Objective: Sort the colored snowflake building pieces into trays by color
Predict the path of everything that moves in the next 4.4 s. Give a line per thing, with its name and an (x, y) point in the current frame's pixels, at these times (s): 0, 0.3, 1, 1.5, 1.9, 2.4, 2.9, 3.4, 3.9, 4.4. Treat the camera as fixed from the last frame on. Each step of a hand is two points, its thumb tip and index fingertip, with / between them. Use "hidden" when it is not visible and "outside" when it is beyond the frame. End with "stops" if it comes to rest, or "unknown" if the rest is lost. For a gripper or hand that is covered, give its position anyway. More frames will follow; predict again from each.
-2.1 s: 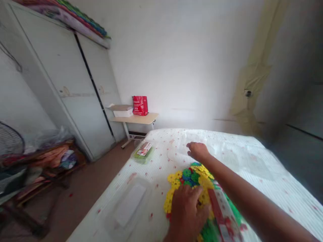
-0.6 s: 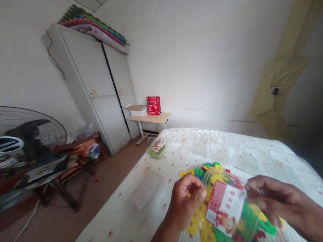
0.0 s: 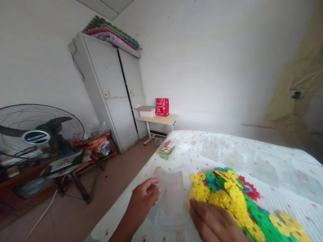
clear lid with red label: (173, 198) (167, 195) (155, 188) (158, 189) (161, 189) stops
clear lid with red and white label: (169, 146) (169, 146) (169, 146) (169, 146) (169, 146) (170, 146) (172, 147) (187, 157) (230, 174) (235, 177)
clear plastic box: (168, 151) (168, 151) (168, 151) (168, 151) (168, 151) (170, 150) (172, 151) (189, 165) (231, 188) (226, 183)
bunch of light green square pieces: (167, 152) (167, 152) (167, 152) (167, 152) (167, 152) (170, 151) (172, 152) (189, 166) (227, 188) (222, 182)
left hand: (163, 189)/(162, 184) (154, 189)/(156, 185) (147, 175)/(149, 175) (146, 179)/(150, 177) (149, 173)/(149, 168) (172, 157)/(164, 147) (172, 158)/(168, 147) (180, 168)/(182, 155) (199, 167)/(202, 161) (219, 176)/(218, 167)
right hand: (203, 230)/(190, 214) (191, 230)/(181, 221) (214, 225)/(199, 212) (217, 223)/(203, 216) (218, 221)/(203, 214) (223, 217)/(212, 213) (225, 215)/(213, 210) (238, 188)/(230, 174) (269, 196)/(265, 197) (255, 209)/(254, 204)

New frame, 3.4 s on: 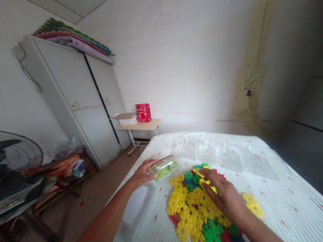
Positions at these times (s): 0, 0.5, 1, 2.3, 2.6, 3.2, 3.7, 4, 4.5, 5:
clear lid with red and white label: (163, 163) (196, 173) (201, 175) (216, 171) (227, 168) (234, 177) (239, 174) (241, 172) (233, 172) (221, 174)
clear plastic box: (165, 170) (195, 187) (192, 182) (191, 184) (192, 184) (193, 184) (194, 184) (190, 183) (189, 178) (198, 184)
bunch of light green square pieces: (166, 171) (195, 187) (192, 182) (191, 183) (192, 184) (202, 190) (212, 196) (204, 194) stops
left hand: (157, 176)/(160, 161) (169, 172)/(175, 164) (188, 176)/(190, 167) (184, 180)/(183, 173) (188, 177)/(182, 166) unknown
right hand: (206, 183)/(199, 171) (224, 186)/(222, 187) (215, 201)/(214, 196) (236, 175)/(232, 180) (250, 169)/(244, 175) (250, 173)/(247, 180) (256, 174)/(255, 182) (260, 174)/(258, 181) (255, 180)/(251, 184) (234, 193)/(233, 199)

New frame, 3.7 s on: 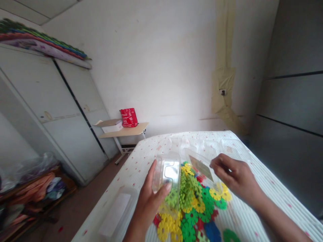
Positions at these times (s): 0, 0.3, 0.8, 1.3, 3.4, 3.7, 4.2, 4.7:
clear lid with red and white label: (201, 167) (202, 166) (194, 167) (186, 170) (216, 154) (196, 156) (154, 170) (114, 198)
clear plastic box: (167, 183) (162, 183) (165, 179) (176, 182) (158, 148) (157, 151) stops
bunch of light green square pieces: (184, 192) (177, 191) stops
left hand: (167, 181)/(155, 162) (158, 181)/(149, 162) (146, 173)/(159, 166) (154, 177)/(156, 173) (153, 153)/(150, 152) (150, 147)/(150, 149) (144, 178)/(148, 170) (104, 189)/(112, 185)
right hand: (214, 166)/(215, 172) (216, 165)/(216, 171) (211, 171)/(210, 174) (196, 185)/(196, 190) (235, 159)/(237, 155) (215, 177)/(214, 171) (173, 184)/(174, 191) (156, 194)/(159, 202)

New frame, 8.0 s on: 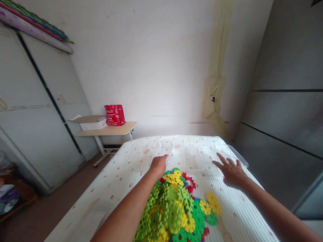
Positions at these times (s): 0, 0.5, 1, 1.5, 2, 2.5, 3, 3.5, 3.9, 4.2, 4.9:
clear plastic box: (145, 156) (145, 156) (145, 156) (145, 156) (145, 156) (145, 156) (155, 161) (153, 160) (147, 163) stops
bunch of light green square pieces: (164, 207) (164, 207) (164, 207) (164, 207) (164, 207) (164, 207) (164, 207) (164, 207) (164, 207) (164, 207) (158, 236)
pile of colored snowflake pieces: (177, 212) (177, 212) (177, 212) (177, 212) (177, 212) (177, 212) (177, 212) (177, 212) (175, 215) (174, 214) (175, 227)
clear plastic tray: (177, 157) (188, 160) (189, 159) (190, 159) (191, 159) (187, 162) stops
clear plastic tray: (160, 151) (160, 151) (160, 151) (160, 151) (160, 151) (169, 158) (167, 161) stops
left hand: (163, 164)/(168, 157) (169, 168)/(177, 164) (171, 166)/(179, 161) (170, 171)/(178, 164) (171, 170)/(178, 163) (158, 163)/(165, 155) (145, 170)/(153, 166) (147, 172)/(156, 165) (164, 179)/(165, 180) (172, 180)/(170, 174) (172, 189)/(174, 187)
right hand: (230, 175)/(212, 162) (227, 177)/(212, 165) (227, 178)/(213, 167) (226, 177)/(212, 167) (226, 177)/(213, 167) (230, 173)/(213, 162) (233, 184)/(216, 172) (225, 190)/(211, 181) (185, 184)/(182, 182) (176, 183)/(174, 176) (178, 203)/(174, 186)

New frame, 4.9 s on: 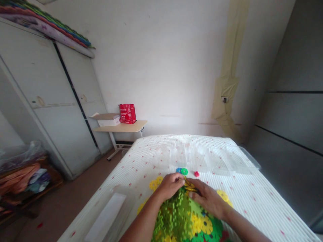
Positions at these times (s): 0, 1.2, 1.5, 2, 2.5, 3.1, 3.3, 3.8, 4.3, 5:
bunch of light green square pieces: (176, 215) (172, 232) hidden hidden hidden hidden hidden hidden hidden hidden
pile of colored snowflake pieces: (186, 216) (188, 223) (185, 217) (186, 216) (187, 216) (186, 219) (188, 219) (187, 223) (186, 220) (183, 217)
left hand: (184, 181)/(186, 181) (185, 200)/(180, 177) (187, 202)/(183, 174) (185, 180)/(180, 166) (181, 169)/(181, 165) (172, 180)/(170, 173) (171, 211)/(162, 192) (177, 222)/(163, 199) (186, 216)/(176, 193) (183, 198)/(173, 180)
right hand: (191, 194)/(185, 180) (193, 198)/(188, 183) (188, 196)/(185, 179) (188, 186)/(186, 174) (187, 180)/(186, 167) (193, 190)/(188, 176) (223, 216)/(214, 190) outside/(207, 204) (193, 233)/(190, 193) (187, 208)/(184, 178)

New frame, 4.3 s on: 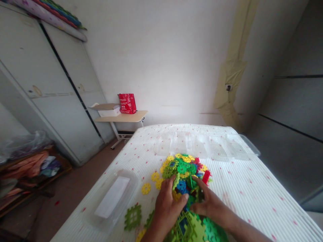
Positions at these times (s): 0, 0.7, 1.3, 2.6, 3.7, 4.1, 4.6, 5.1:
pile of colored snowflake pieces: (185, 199) (182, 196) (183, 197) (183, 197) (183, 206) (185, 201) (186, 195) (181, 197)
left hand: (186, 196)/(176, 176) (183, 180)/(174, 165) (179, 184)/(175, 171) (171, 191)/(172, 182) (166, 241)/(172, 215) (179, 230)/(179, 194) (186, 189)/(175, 168) (180, 203)/(168, 177)
right hand: (191, 209)/(190, 176) (186, 189)/(184, 163) (189, 166)/(184, 162) (183, 167)/(182, 169) outside/(206, 221) (200, 219)/(196, 186) (189, 177)/(188, 157) (177, 173)/(176, 165)

